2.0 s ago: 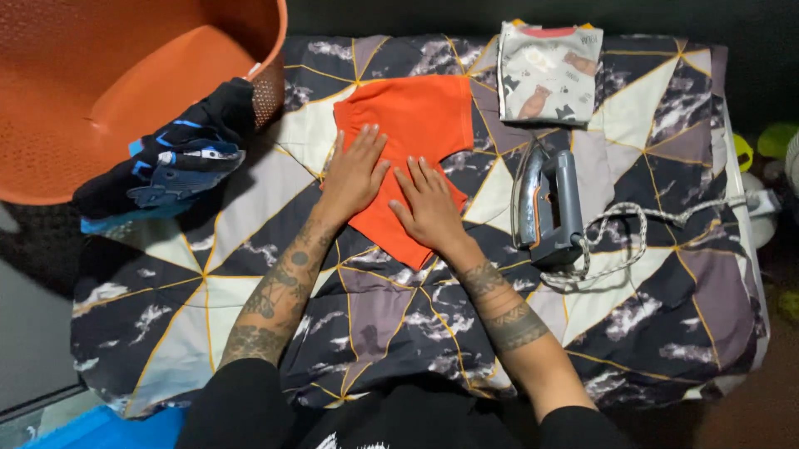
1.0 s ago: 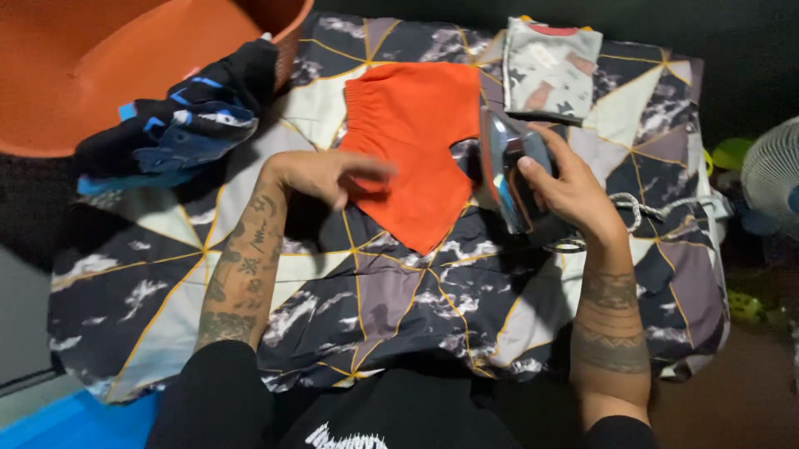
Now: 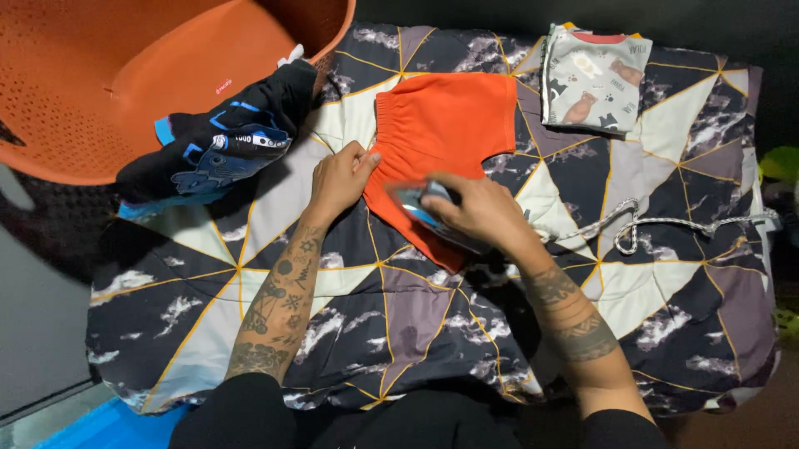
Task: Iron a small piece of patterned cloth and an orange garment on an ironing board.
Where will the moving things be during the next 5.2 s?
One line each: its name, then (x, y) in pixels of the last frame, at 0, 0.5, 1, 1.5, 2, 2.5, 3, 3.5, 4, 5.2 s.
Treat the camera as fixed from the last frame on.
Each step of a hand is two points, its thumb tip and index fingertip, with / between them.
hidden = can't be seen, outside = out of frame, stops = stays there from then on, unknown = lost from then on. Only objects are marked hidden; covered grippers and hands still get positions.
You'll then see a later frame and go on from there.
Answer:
grey corded clothes iron: (447, 215) (461, 234) (497, 227) (438, 186) (474, 237) (435, 216) (486, 238) (443, 148) (450, 175) (508, 164)
small orange shorts: (437, 156) (439, 154) (433, 162) (437, 153) (442, 158) (435, 152) (437, 166) (438, 168) (445, 170) (439, 168)
left hand: (377, 157)/(362, 164) (375, 156)/(358, 163) (380, 161)/(370, 149) (373, 155)/(364, 151) (376, 155)/(367, 153) (370, 157)/(359, 152) (396, 146)/(386, 117) (401, 137)/(395, 111) (403, 147)/(396, 109) (439, 174)/(450, 151)
right hand: (420, 212)/(423, 190) (441, 245)/(427, 213) (493, 220)/(492, 200) (419, 168)/(435, 154) (459, 241)/(453, 217) (415, 211)/(426, 190) (477, 235)/(480, 212) (434, 123)/(433, 92) (441, 154)/(430, 128) (504, 132)/(511, 105)

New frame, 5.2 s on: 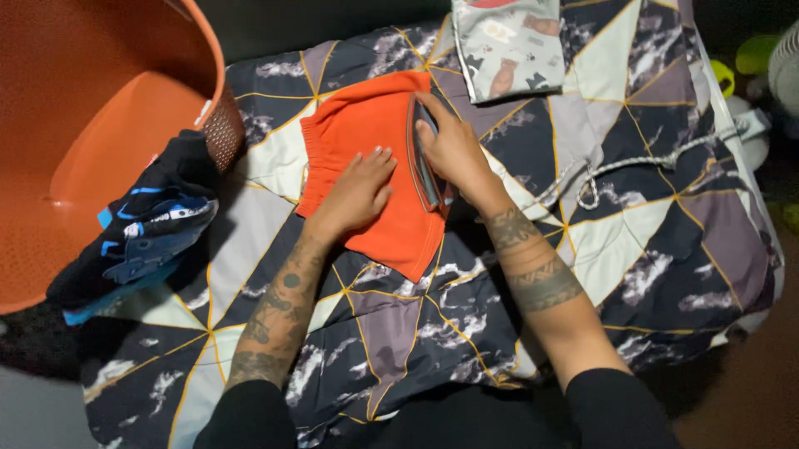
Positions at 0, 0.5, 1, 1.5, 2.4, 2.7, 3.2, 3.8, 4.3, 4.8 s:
grey corded clothes iron: (432, 152) (422, 151) (417, 165) (415, 165) (407, 160) (412, 125) (380, 170) (424, 128) (422, 215) (395, 187)
small orange shorts: (377, 170) (371, 174) (370, 168) (370, 166) (361, 172) (368, 172) (374, 177) (380, 171) stops
left hand: (379, 175)/(384, 150) (371, 104)/(369, 79) (408, 94)/(408, 76) (412, 67)/(414, 39) (323, 143)/(339, 97) (343, 155)/(328, 127) (322, 149)/(322, 135) (328, 156)/(319, 127) (377, 220)/(378, 164) (322, 189)/(306, 168)
right hand: (418, 121)/(419, 91) (416, 120)/(421, 92) (402, 139)/(402, 111) (405, 138)/(407, 111) (391, 129)/(393, 101) (404, 85)/(407, 59) (363, 147)/(357, 119) (416, 86)/(420, 56) (413, 189)/(409, 159) (376, 165)/(369, 137)

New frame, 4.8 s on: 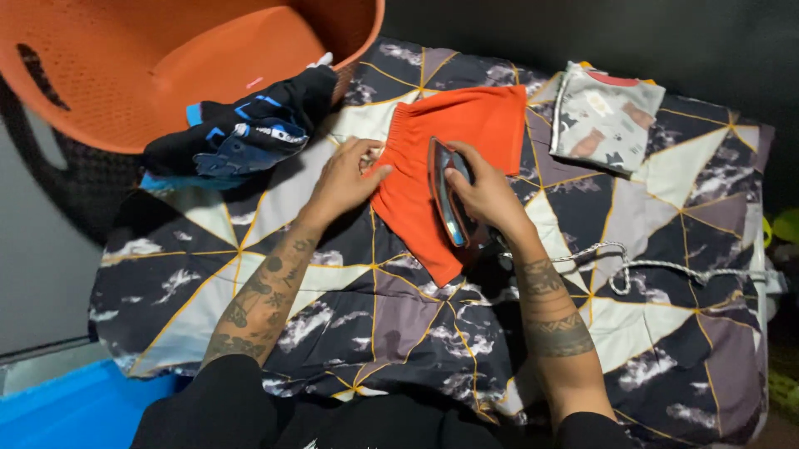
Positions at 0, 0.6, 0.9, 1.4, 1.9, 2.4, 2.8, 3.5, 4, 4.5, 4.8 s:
grey corded clothes iron: (457, 195) (454, 242) (427, 222) (442, 260) (415, 227) (457, 251) (469, 181) (498, 154) (490, 178) (485, 154) (494, 153)
left hand: (387, 170)/(380, 146) (388, 180)/(371, 173) (384, 172)/(371, 171) (374, 163)/(364, 163) (370, 165)/(361, 154) (369, 167)/(360, 160) (411, 139)/(410, 126) (405, 124)/(398, 125) (454, 141)/(468, 121) (456, 167)/(458, 130) (447, 172)/(451, 139)
right hand: (450, 168)/(453, 142) (454, 249)/(451, 198) (414, 206)/(436, 190) (430, 252)/(435, 238) (399, 213)/(412, 204) (448, 263)/(448, 240) (476, 180)/(483, 156) (506, 120)/(510, 101) (487, 151)/(496, 128) (494, 127)/(507, 107) (501, 125)/(505, 103)

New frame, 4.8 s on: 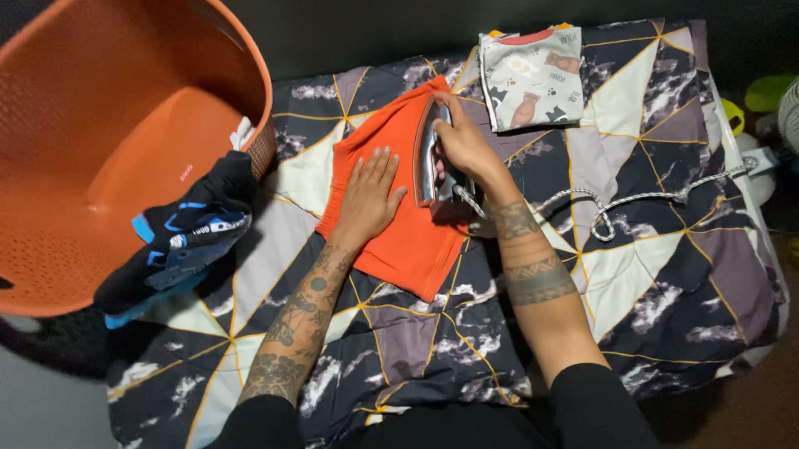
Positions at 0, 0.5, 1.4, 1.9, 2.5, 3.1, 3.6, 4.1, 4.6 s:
grey corded clothes iron: (441, 155) (428, 172) (438, 175) (439, 155) (405, 231) (411, 243) (432, 276) (419, 245) (446, 257)
left hand: (403, 190)/(394, 155) (390, 184)/(386, 154) (399, 187)/(394, 158) (385, 226)/(375, 190) (351, 186)/(336, 189) (352, 196)/(339, 201) (345, 192)/(338, 203) (343, 190)/(336, 201) (350, 173)/(331, 161)
right hand: (436, 126)/(432, 101) (424, 134)/(422, 110) (435, 140)/(439, 113) (428, 122)/(428, 92) (389, 223)/(401, 198) (396, 240)/(408, 220) (433, 290)/(414, 267) (409, 244)/(409, 221) (445, 261)/(442, 238)

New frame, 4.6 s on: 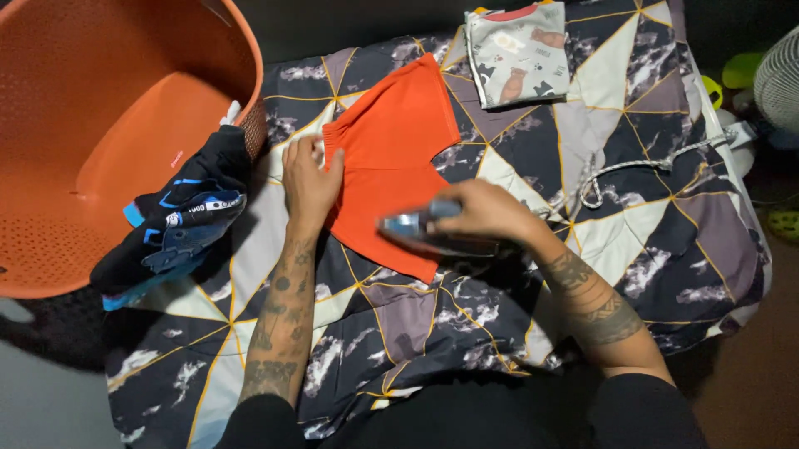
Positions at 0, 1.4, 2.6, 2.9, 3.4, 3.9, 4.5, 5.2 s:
grey corded clothes iron: (437, 229) (444, 137) (424, 182) (425, 142) (425, 130) (420, 157) (378, 165) (432, 125)
left hand: (340, 151)/(320, 139) (337, 123)/(327, 116) (387, 156)/(369, 120) (384, 160)/(365, 123) (382, 159)/(364, 125) (378, 162)/(361, 128) (332, 125)/(321, 112) (337, 126)/(332, 131)
right hand: (435, 232)/(432, 212) (434, 109)/(435, 70) (415, 168)/(420, 124) (420, 119)/(426, 79) (417, 105)/(420, 63) (415, 135)/(416, 92) (371, 149)/(364, 108) (425, 96)/(433, 57)

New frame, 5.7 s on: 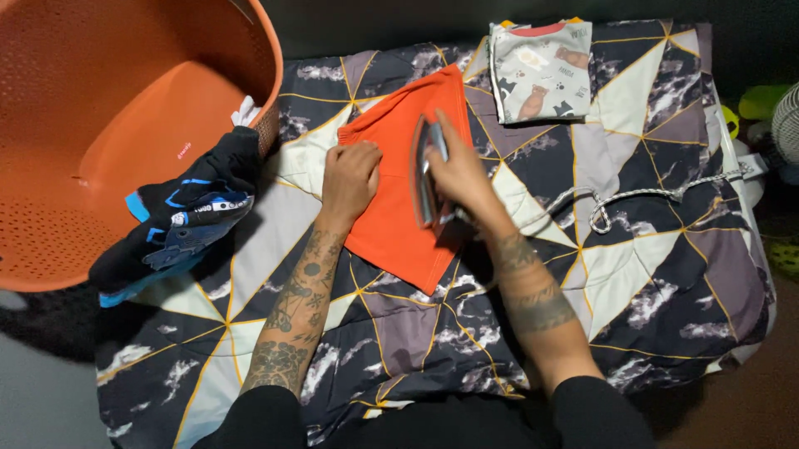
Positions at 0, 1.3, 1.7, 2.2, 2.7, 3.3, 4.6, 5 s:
grey corded clothes iron: (437, 175) (395, 238) (403, 250) (393, 251) (418, 267) (403, 266) (444, 134) (448, 138)
left hand: (377, 164)/(379, 152) (330, 204)/(322, 201) (325, 199)/(319, 199) (322, 195)/(317, 196) (327, 199)/(314, 192) (320, 199)/(306, 192) (414, 188)/(402, 151) (414, 191)/(402, 155)
right hand: (431, 151)/(440, 110) (394, 239)/(382, 194) (387, 246)/(390, 207) (379, 242)/(384, 207) (404, 271)/(386, 244) (378, 270)/(365, 242) (445, 98)/(459, 60) (446, 99)/(451, 65)

